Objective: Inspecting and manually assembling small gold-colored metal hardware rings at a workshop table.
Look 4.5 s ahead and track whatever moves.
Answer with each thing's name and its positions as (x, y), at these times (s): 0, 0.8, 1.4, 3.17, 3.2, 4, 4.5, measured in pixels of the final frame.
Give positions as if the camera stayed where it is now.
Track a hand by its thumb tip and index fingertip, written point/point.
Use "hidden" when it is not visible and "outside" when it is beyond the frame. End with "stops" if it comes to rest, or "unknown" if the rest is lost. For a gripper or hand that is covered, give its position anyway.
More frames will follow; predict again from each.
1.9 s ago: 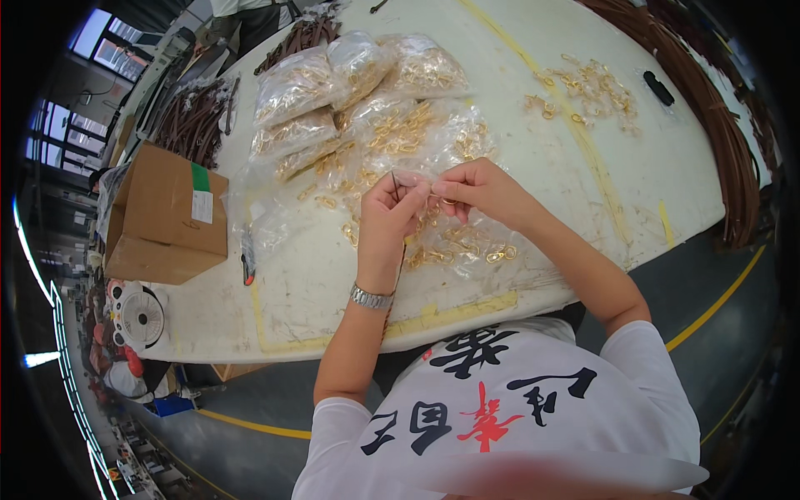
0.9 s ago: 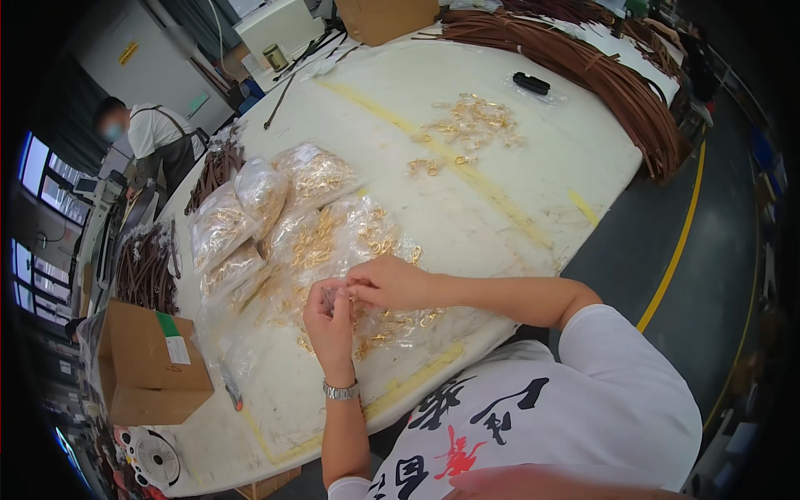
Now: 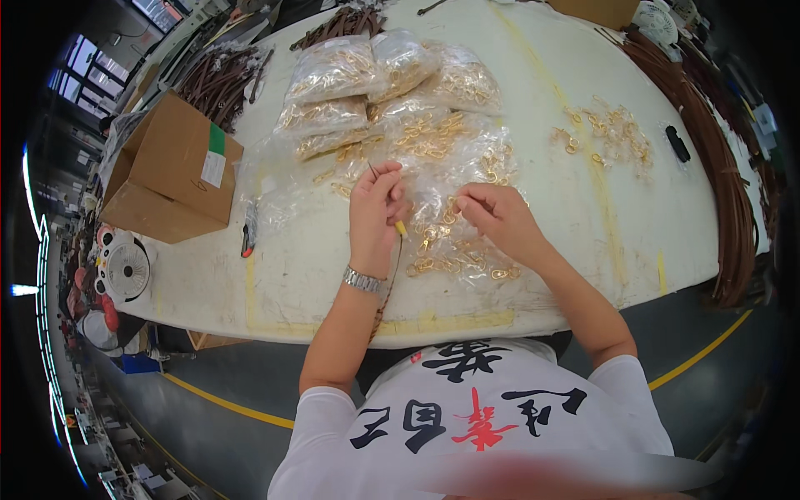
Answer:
thin needle tool with braided cord: (399, 231) hidden hidden (392, 267) (392, 270) (423, 174) (386, 299)
gold swivel clasp: (455, 204) (460, 196) (557, 156) hidden hidden hidden hidden
left hand: (403, 175)/(409, 168) (456, 202)/(466, 189) (425, 167)/(437, 171) (445, 188)/(443, 195) (446, 186)/(443, 193) (446, 165)/(440, 173) (457, 189)/(455, 185)
right hand: (463, 204)/(465, 215) (467, 197)/(462, 203) (555, 181)/(560, 167) (459, 206)/(462, 208) (460, 206)/(462, 208) (462, 189)/(461, 199) (463, 197)/(464, 214)

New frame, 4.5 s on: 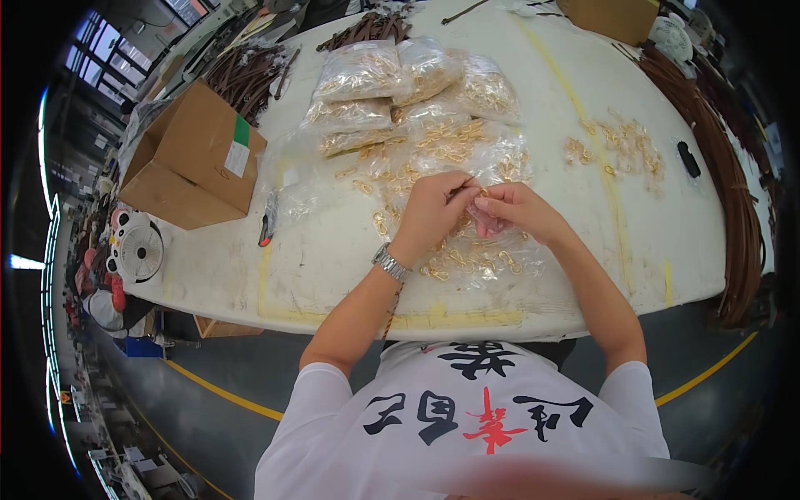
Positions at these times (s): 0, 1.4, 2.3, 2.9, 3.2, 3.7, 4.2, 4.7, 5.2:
thin needle tool with braided cord: (399, 294) (438, 255) (412, 248) (419, 256) (426, 250) (414, 249) (419, 241) (423, 266) (432, 278)
gold swivel clasp: (481, 192) (483, 181) (467, 182) (461, 193) (459, 194) (460, 200) (477, 209) (483, 206) (485, 207)
left hand: (474, 191)/(472, 187) (474, 187)/(486, 195) (447, 176)/(458, 176) (459, 186)/(455, 192) (462, 191)/(459, 191) (461, 201)/(464, 194) (440, 176)/(445, 173) (465, 213)/(489, 190) (480, 215)/(495, 197)
right hand: (480, 200)/(479, 216) (513, 149)/(485, 149) (478, 178)/(464, 195) (466, 200)/(473, 201) (465, 203)/(469, 217) (465, 204)/(458, 219) (480, 212)/(478, 223) (486, 207)/(483, 221) (491, 209)/(480, 213)

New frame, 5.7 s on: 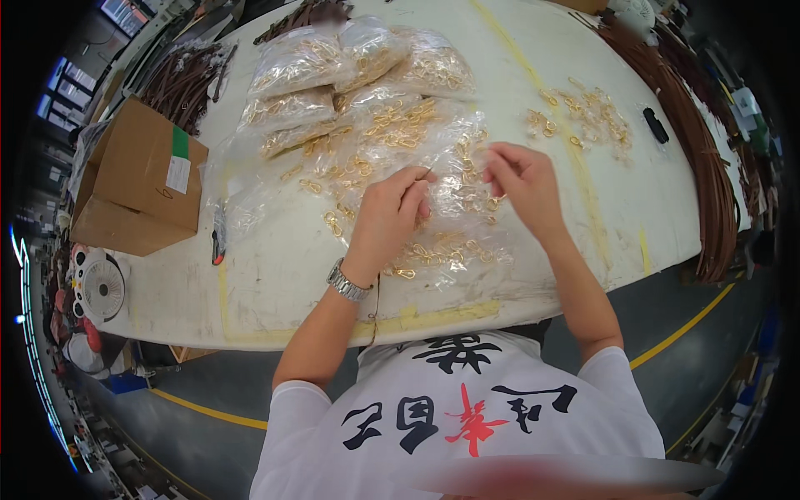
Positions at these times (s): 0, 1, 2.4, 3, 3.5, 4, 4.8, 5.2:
thin needle tool with braided cord: (379, 281) (373, 271) (379, 266) (383, 267) (404, 266) (407, 264) (394, 258) (397, 261)
gold swivel clasp: hidden (426, 195) (430, 196) (452, 174) (433, 185) (440, 185) (424, 175) (432, 190)
small clear plastic sleeve: hidden (428, 195) (428, 205) (453, 187) (434, 193) (438, 172) (447, 170) (445, 174)
left hand: (424, 185)/(432, 178) (426, 182)/(430, 184) (420, 181)/(420, 189) (413, 179)/(416, 186) (430, 191)/(440, 190) (439, 192)/(450, 194) (425, 178)/(435, 179) (424, 181)/(433, 181)
right hand: (492, 157)/(485, 155) (432, 195)/(429, 206) (436, 197)/(439, 210) (450, 168)/(438, 180) (438, 169)/(417, 181) (455, 160)/(429, 170) (468, 150)/(446, 159) (462, 157)/(440, 169)

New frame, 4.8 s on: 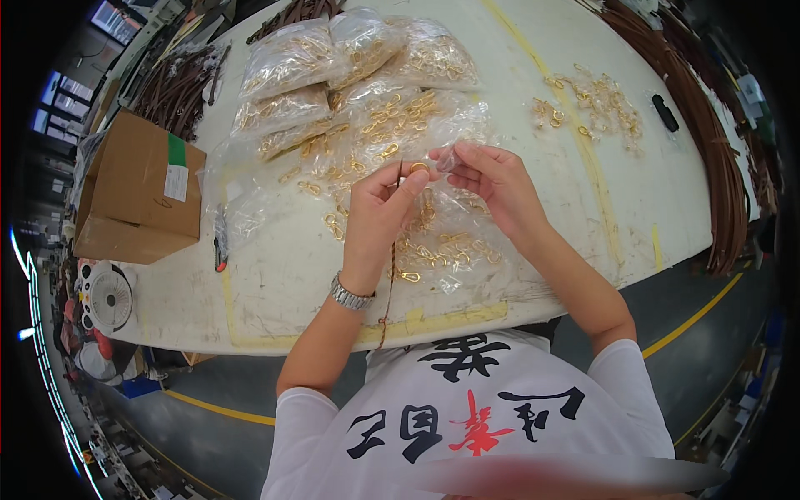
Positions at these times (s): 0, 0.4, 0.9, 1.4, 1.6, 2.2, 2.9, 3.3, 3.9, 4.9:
thin needle tool with braided cord: (394, 256) (397, 259) (394, 264) (391, 265) (391, 272) (392, 276) (398, 268) (399, 254) (398, 274) (388, 254)
gold swivel clasp: (421, 169) (431, 184) (431, 173) (419, 167) (426, 167) (420, 177) (431, 175) (429, 171) (437, 173) (426, 174)
small clear plastic sleeve: (446, 161) (444, 167) (453, 158) (445, 163) (446, 164) (441, 176) (445, 166) (447, 162) (440, 164) (423, 166)
left hand: (422, 171)/(433, 172) (421, 175)/(432, 175) (415, 169)/(421, 166) (409, 167)/(413, 162) (415, 169)/(421, 163) (409, 178)/(416, 171) (419, 174)/(425, 169) (413, 168)/(420, 165) (422, 172)/(426, 174) (417, 170)/(422, 169)
right hand: (467, 140)/(444, 150) (461, 148)/(439, 161) (467, 139)/(447, 155) (460, 145)/(436, 154) (456, 149)/(436, 158) (449, 156)/(440, 164) (457, 150)/(437, 158) (458, 146)/(437, 152) (454, 154)/(430, 150) (439, 164)/(421, 174)

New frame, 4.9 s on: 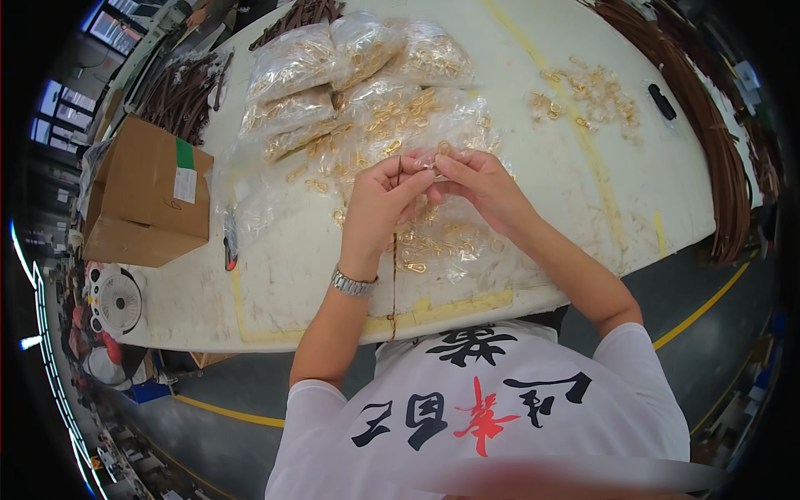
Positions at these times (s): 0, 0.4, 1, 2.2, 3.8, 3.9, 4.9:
thin needle tool with braided cord: (395, 247) (392, 251) (407, 256) (405, 258) (395, 283) (395, 284) (371, 246)
gold swivel clasp: (429, 169) (441, 201) (432, 181) (427, 178) (421, 168) (420, 170) (367, 133)
small clear plastic sleeve: (426, 161) (440, 209) (432, 183) (427, 181) (423, 173) (423, 175) hidden
left hand: (420, 166)/(425, 165) (432, 183)/(437, 187) (432, 174)/(427, 182) (422, 169)/(426, 167) (406, 183)/(418, 156) (407, 183)/(418, 157) (354, 138)/(364, 134)
right hand: (441, 159)/(424, 170) (444, 193)/(442, 214) (442, 193)/(441, 190) (441, 192)/(430, 179) (432, 186)/(423, 178) (432, 186)/(423, 178) (392, 132)/(395, 127)

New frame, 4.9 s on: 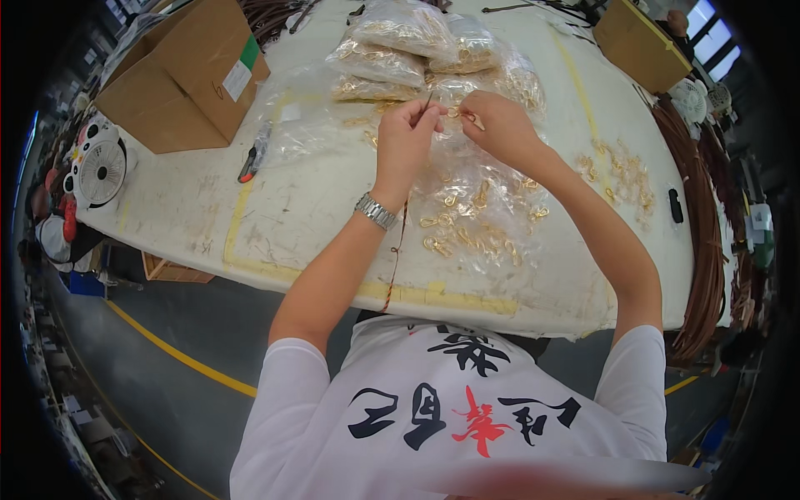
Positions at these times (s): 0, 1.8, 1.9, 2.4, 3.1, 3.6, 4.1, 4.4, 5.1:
thin needle tool with braided cord: (405, 212) (414, 254) (415, 255) (460, 252) (470, 236) (451, 233) (454, 221) (460, 219) (465, 224)
gold swivel clasp: (454, 112) hidden hidden hidden (597, 186) stops
gold swivel clasp: hidden hidden hidden (532, 183) (518, 190) (508, 190) (500, 172) (501, 172) (499, 163)
small clear plastic sleeve: hidden hidden hidden (533, 190) (511, 170) (504, 174) (517, 175) stops
left hand: (439, 110)/(446, 113) (497, 186)/(484, 184) (500, 185)/(486, 183) (534, 179)/(528, 176) (515, 189)/(520, 194) (502, 191)/(508, 189) (501, 173)/(501, 174) (499, 165)/(499, 167) (492, 158)/(489, 159)
right hand: (467, 124)/(470, 121) (501, 190)/(493, 201) (503, 189)/(494, 200) (548, 158)/(525, 153) (542, 160)/(511, 156) (517, 177)/(507, 175) (536, 168)/(520, 172) (527, 170)/(512, 172) (527, 169)/(505, 171)

